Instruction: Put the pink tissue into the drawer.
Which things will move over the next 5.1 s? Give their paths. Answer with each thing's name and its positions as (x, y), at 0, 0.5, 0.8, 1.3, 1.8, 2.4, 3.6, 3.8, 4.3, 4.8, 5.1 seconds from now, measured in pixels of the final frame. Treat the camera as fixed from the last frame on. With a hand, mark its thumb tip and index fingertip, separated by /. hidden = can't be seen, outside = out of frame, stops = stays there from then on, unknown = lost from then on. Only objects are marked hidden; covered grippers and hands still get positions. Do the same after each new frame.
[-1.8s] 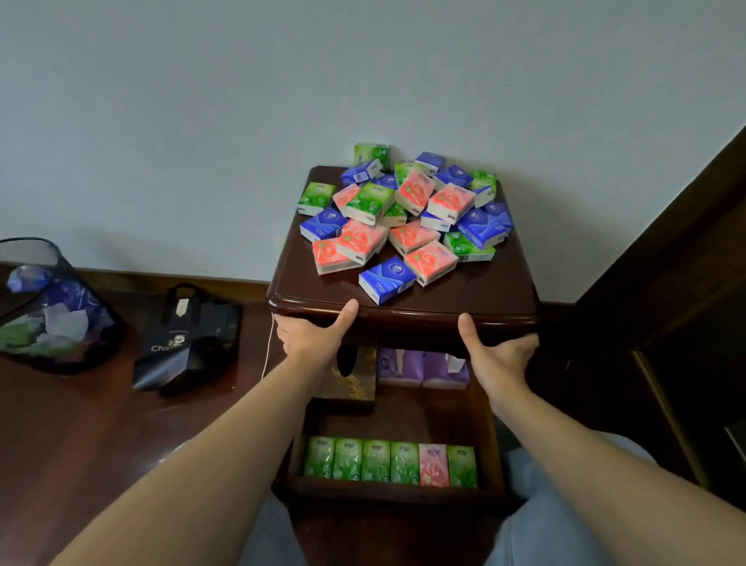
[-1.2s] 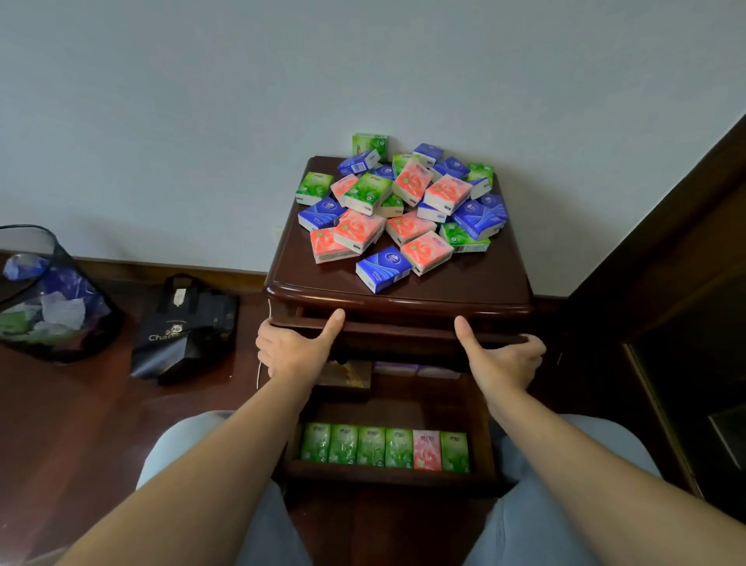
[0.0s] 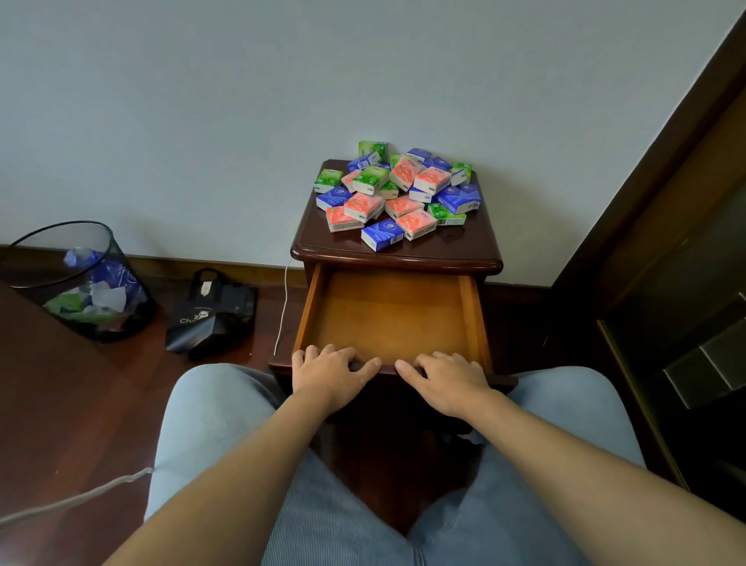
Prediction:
pink tissue pack: (364, 207) (364, 207) (367, 203) (361, 214) (346, 251) (288, 300) (322, 301) (332, 306) (330, 309) (331, 310) (335, 305)
pink tissue pack: (416, 223) (416, 223) (415, 221) (420, 232) (423, 243) (355, 320) (340, 305) (367, 315) (355, 311) stops
left hand: (381, 356)/(361, 365) (368, 237)/(360, 229) (373, 209)/(351, 192) (367, 220)/(345, 199) (356, 263)/(327, 234) (307, 295)/(272, 285) (308, 296)/(309, 285) (321, 314)/(328, 291) (334, 324)/(338, 301) (334, 327)/(338, 301) (334, 291)/(335, 285)
right hand: (398, 359)/(414, 372) (407, 245)/(418, 222) (408, 239)/(412, 216) (409, 244)/(424, 228) (406, 264)/(427, 220) (351, 308)/(360, 299) (339, 307)/(347, 300) (366, 314)/(379, 309) (355, 312)/(367, 298) (353, 310)/(370, 298) (382, 268)/(383, 291)

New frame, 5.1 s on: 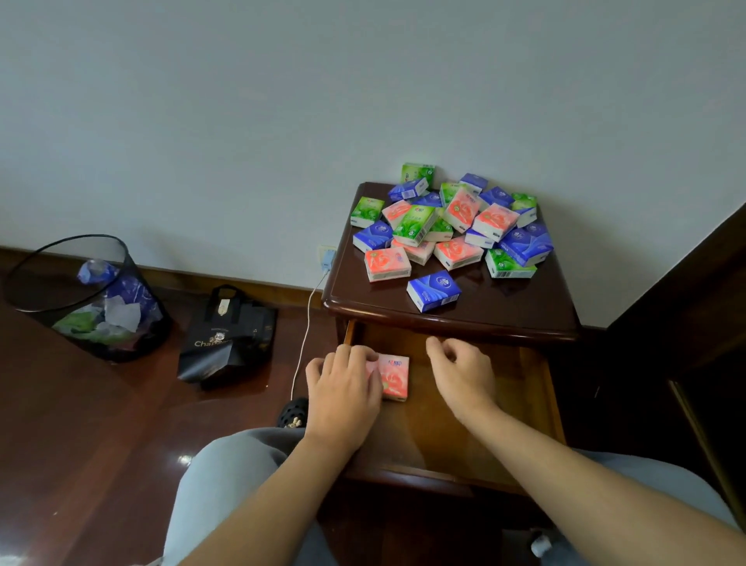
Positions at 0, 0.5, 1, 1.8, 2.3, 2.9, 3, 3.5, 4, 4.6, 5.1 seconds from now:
pink tissue pack: (387, 264) (392, 260) (390, 263) (334, 366) (316, 370) (318, 375) (319, 376) (362, 401) (397, 422) (388, 418) (390, 401)
pink tissue pack: (494, 222) (494, 221) (498, 216) (407, 386) (363, 416) (357, 413) (357, 415) (359, 415) (362, 415) (362, 415) (360, 394)
left hand: (375, 367)/(376, 357) (398, 269)/(379, 248) (397, 272)/(382, 239) (354, 377)/(321, 350) (330, 371)/(303, 359) (334, 370)/(302, 345) (333, 370)/(309, 354) (347, 371)/(343, 365) (342, 373)/(338, 364) (338, 376)/(337, 369) (348, 388)/(326, 361)
right hand: (434, 337)/(434, 366) (481, 232)/(517, 213) (481, 229)/(517, 202) (399, 376)/(411, 363) (358, 417)/(370, 411) (359, 411)/(371, 407) (362, 408)/(374, 407) (344, 429)/(346, 361) (387, 445)/(395, 393) (367, 448)/(410, 393) (362, 420)/(401, 388)

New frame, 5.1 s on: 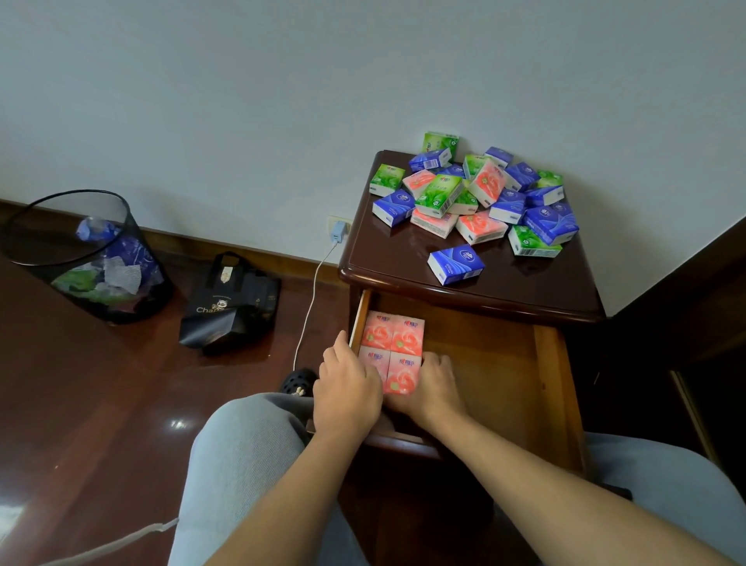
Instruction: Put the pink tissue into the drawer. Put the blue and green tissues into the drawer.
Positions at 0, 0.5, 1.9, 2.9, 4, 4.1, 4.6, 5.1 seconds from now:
pink tissue pack: (403, 373) (409, 328) (411, 318) stops
pink tissue pack: (374, 365) (380, 324) (383, 311) stops
blue tissue pack: (455, 264) (455, 264) (470, 261) (457, 290) (377, 346) (378, 346) (379, 360) (378, 343)
green tissue pack: (439, 195) (439, 195) (444, 189) (358, 311) (342, 331) (345, 332) (368, 339) (413, 365)
left hand: (364, 358)/(341, 329) (371, 352)/(345, 323) (447, 206)/(419, 188) (375, 330)/(350, 295) (343, 332)/(324, 313) (347, 331)/(323, 315) (354, 328)/(349, 315) (372, 362)/(389, 344)
right hand: (375, 391)/(413, 361) (385, 342)/(422, 328) (462, 282)/(482, 253) (452, 295)/(459, 267) (380, 358)/(390, 350) (385, 355)/(392, 351) (380, 343)/(380, 337) (413, 364)/(431, 356)

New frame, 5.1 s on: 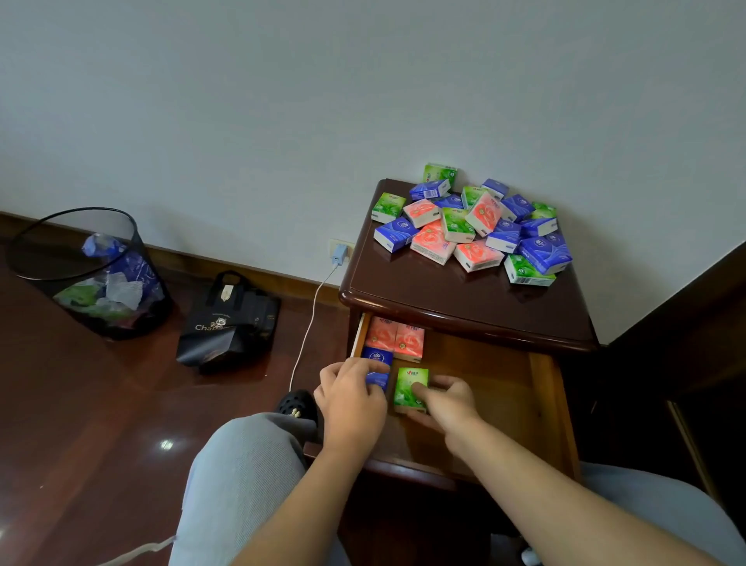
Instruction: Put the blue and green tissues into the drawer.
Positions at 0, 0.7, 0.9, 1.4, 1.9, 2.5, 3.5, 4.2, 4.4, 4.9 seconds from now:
green tissue pack: (410, 389) (404, 378) stops
pink tissue pack: (484, 214) (484, 214) (484, 214) (484, 214) (484, 214) (484, 214) (488, 252) (354, 355) (333, 365) (335, 366)
blue tissue pack: (544, 254) (544, 254) (544, 254) (544, 254) (544, 254) (547, 252) (559, 251) (417, 407) (380, 424) (369, 412)
left hand: (371, 385)/(388, 367) (366, 386)/(350, 348) (365, 388)/(349, 348) (369, 388)/(351, 347) (434, 333)/(438, 297) (490, 246)/(482, 225) (495, 254)/(484, 220) (368, 364)/(342, 335) (348, 370)/(320, 347) (350, 367)/(319, 345)
right hand: (411, 388)/(428, 380) (387, 399)/(415, 378) (378, 395)/(419, 370) (374, 393)/(415, 364) (495, 315)/(508, 298) (534, 260)/(567, 259) (544, 252)/(576, 247) (401, 401)/(409, 394) (374, 427)/(381, 417) (360, 420)/(376, 417)

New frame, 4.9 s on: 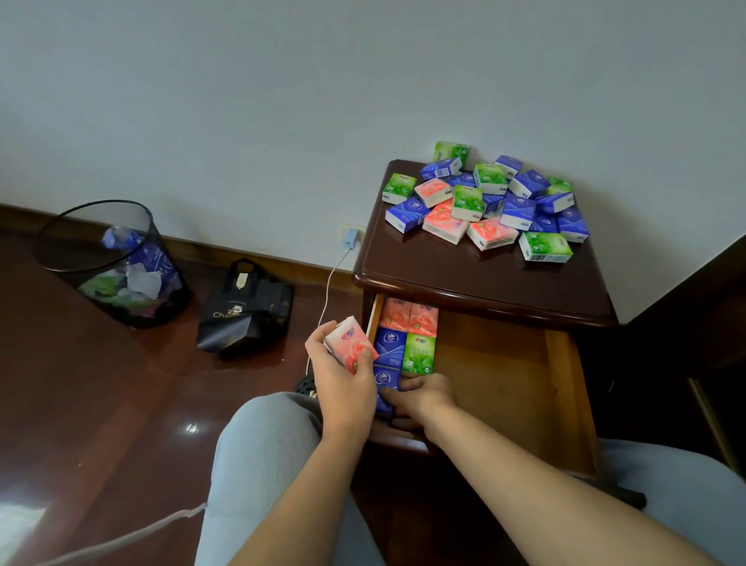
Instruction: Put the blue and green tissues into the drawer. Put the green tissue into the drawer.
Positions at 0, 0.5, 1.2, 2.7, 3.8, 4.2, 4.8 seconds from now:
pink tissue pack: (351, 344) (366, 348) (420, 397) (412, 390) (417, 403) stops
green tissue pack: (544, 246) (544, 246) (544, 246) (544, 246) (547, 261) (549, 262) (524, 321)
green tissue pack: (467, 203) (467, 203) (467, 203) (467, 203) (475, 198) (478, 199) (443, 303)
left hand: (365, 346)/(335, 324) (363, 337)/(352, 328) (373, 343)/(373, 338) (383, 354)/(390, 344) (497, 210)/(468, 180) (489, 217)/(466, 182) (447, 334)/(446, 285)
right hand: (376, 398)/(392, 394) (413, 362)/(409, 379) (420, 396)/(435, 392) (385, 406)/(429, 373) (523, 266)/(565, 255) (527, 267)/(567, 247) (500, 353)/(508, 299)

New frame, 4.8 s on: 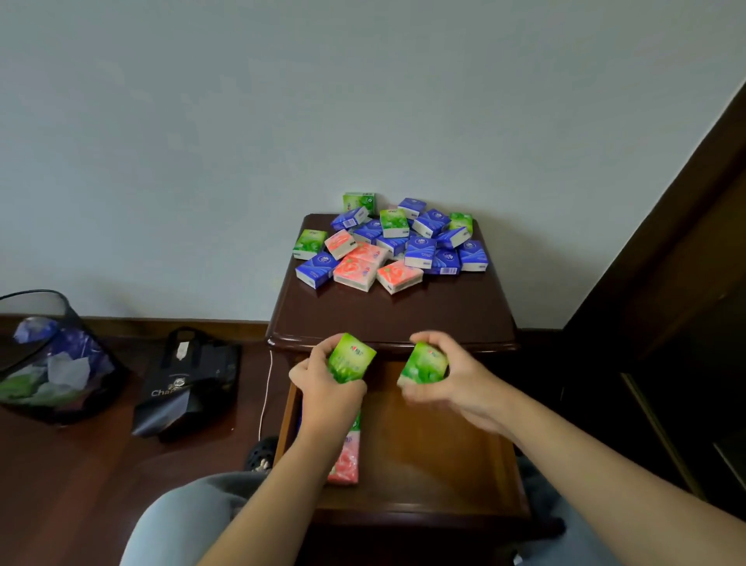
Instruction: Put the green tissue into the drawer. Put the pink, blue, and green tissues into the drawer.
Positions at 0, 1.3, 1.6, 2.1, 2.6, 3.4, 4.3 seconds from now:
green tissue pack: (424, 365) (376, 395) stops
green tissue pack: (350, 358) (345, 404) (383, 403) (414, 402) (405, 395) stops
blue tissue pack: (420, 251) (420, 251) (420, 251) (420, 251) (420, 251) (420, 251) (459, 298)
left hand: (357, 389)/(347, 341) (333, 380)/(340, 378) (364, 379)/(375, 367) (375, 406)/(384, 372) (371, 404)/(382, 384) (375, 332)/(375, 316) (412, 298)/(400, 265)
right hand: (404, 403)/(409, 344) (396, 372)/(399, 378) (376, 393)/(383, 387) (411, 397)/(431, 383) (402, 393)/(418, 375) (421, 287)/(433, 291) (476, 298)/(473, 293)

